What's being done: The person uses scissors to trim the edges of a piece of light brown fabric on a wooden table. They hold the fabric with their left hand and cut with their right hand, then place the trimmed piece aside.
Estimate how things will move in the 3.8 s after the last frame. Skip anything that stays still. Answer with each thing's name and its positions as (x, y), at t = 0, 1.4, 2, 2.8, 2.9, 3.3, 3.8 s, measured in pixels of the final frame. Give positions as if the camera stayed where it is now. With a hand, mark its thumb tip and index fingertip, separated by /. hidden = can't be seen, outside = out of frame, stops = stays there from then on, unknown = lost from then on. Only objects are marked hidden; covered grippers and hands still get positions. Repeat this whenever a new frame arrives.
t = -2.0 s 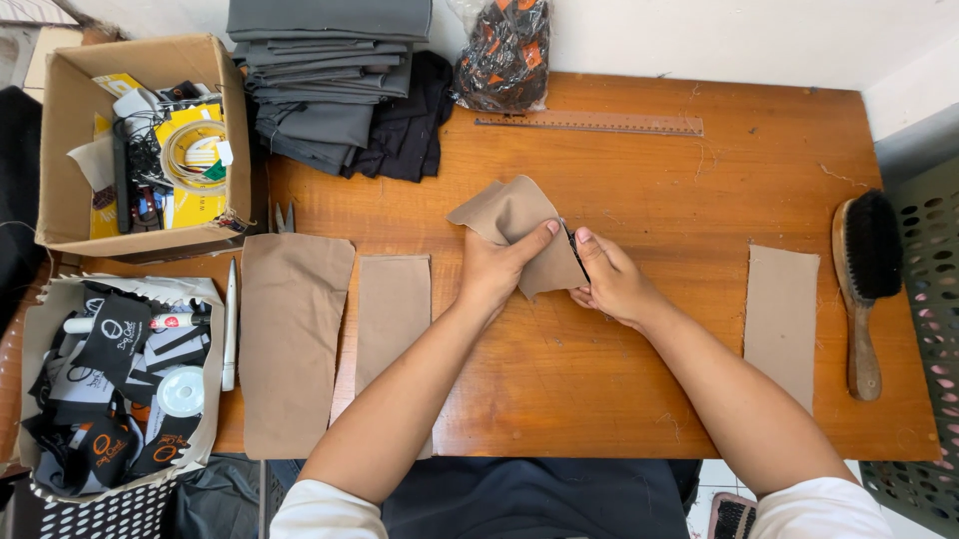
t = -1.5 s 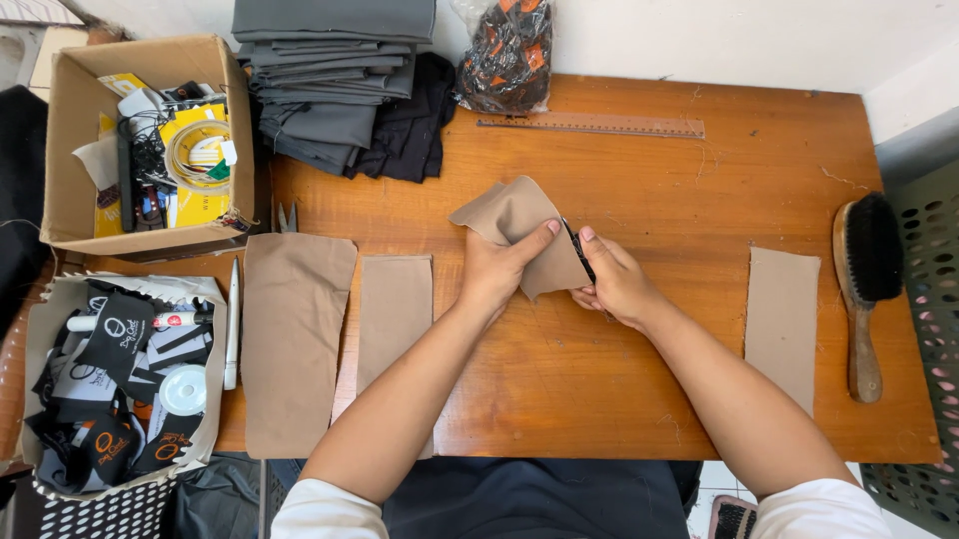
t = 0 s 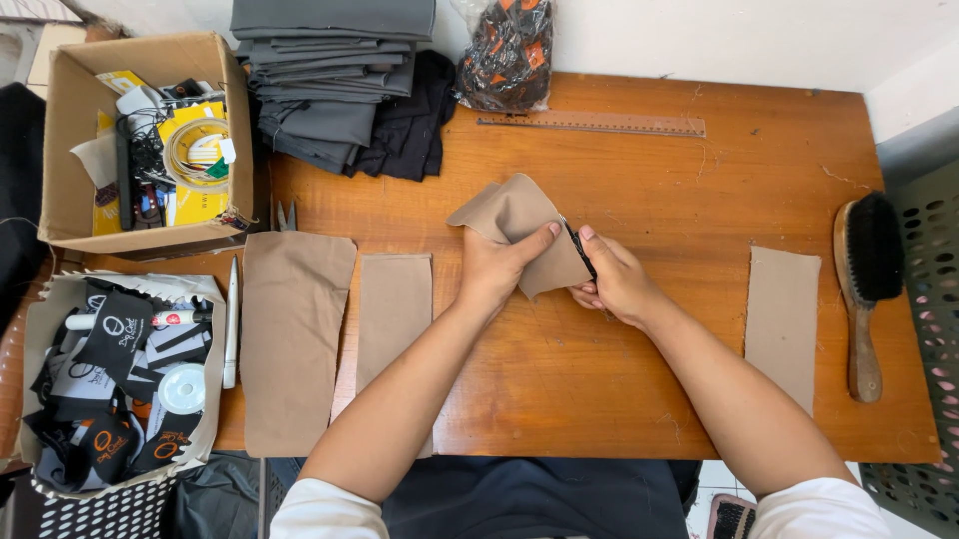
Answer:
small black thread snips: (581, 252) (576, 246) (622, 227) (620, 228) (622, 227) (618, 235) (610, 237)
left hand: (564, 222)/(543, 207) (562, 219)/(536, 203) (563, 203)/(554, 171) (548, 218)/(537, 158) (568, 232)/(549, 172) (566, 224)/(543, 162) (556, 212)/(546, 189)
right hand: (583, 230)/(559, 267) (580, 231)/(551, 262) (577, 235)/(606, 237) (576, 250)/(603, 241) (578, 249)/(605, 239) (578, 255)/(605, 247) (572, 247)/(601, 253)

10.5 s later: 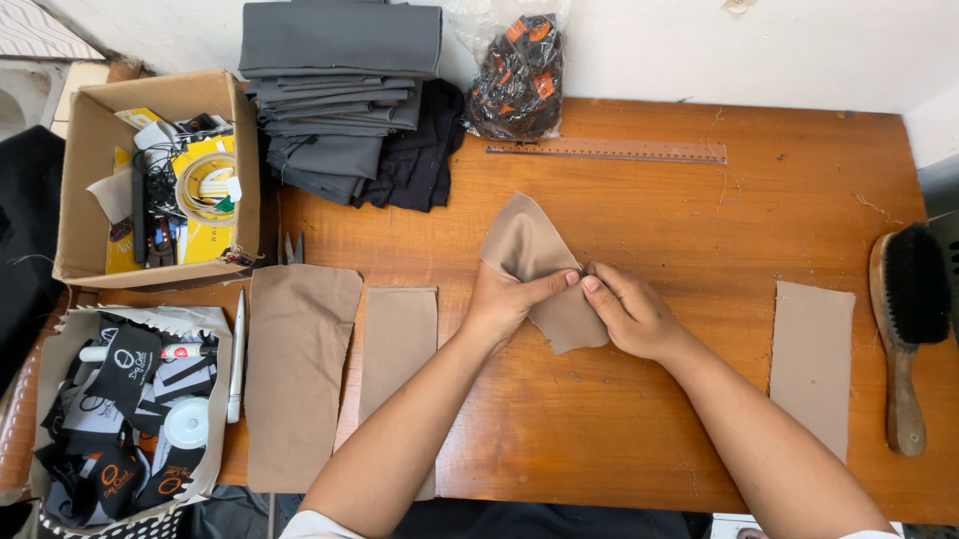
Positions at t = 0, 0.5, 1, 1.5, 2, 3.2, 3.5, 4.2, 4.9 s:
small black thread snips: (583, 273) (583, 272) (582, 273) (582, 272) (582, 274) (582, 272) (582, 272) (583, 272) (603, 296)

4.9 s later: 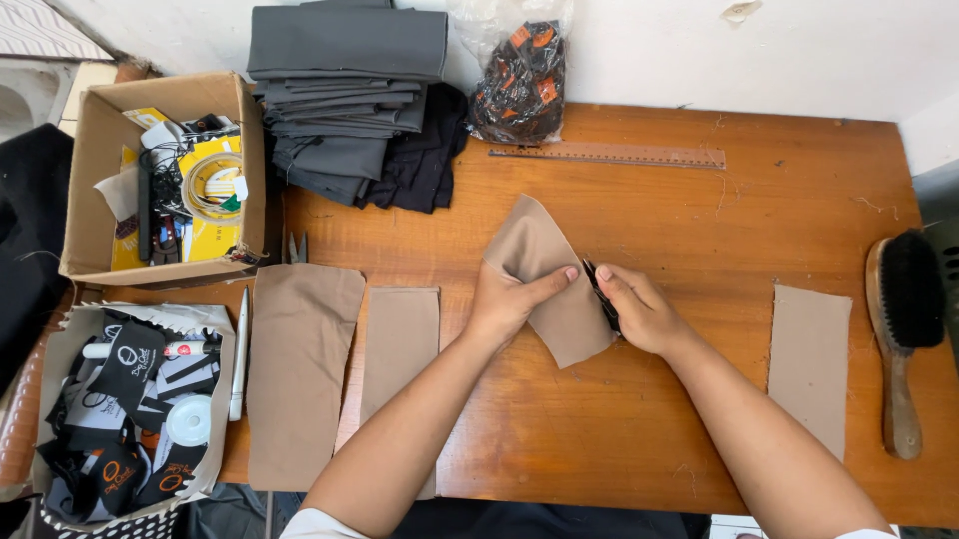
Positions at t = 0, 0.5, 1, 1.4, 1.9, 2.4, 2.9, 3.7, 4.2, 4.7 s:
left hand: (594, 269)/(567, 233) (574, 269)/(547, 235) (579, 268)/(553, 232) (579, 267)/(555, 229) (581, 274)/(557, 238) stops
right hand: (607, 268)/(602, 307) (609, 259)/(578, 258) (597, 280)/(563, 289) (601, 284)/(575, 301) (601, 280)/(587, 308) stops

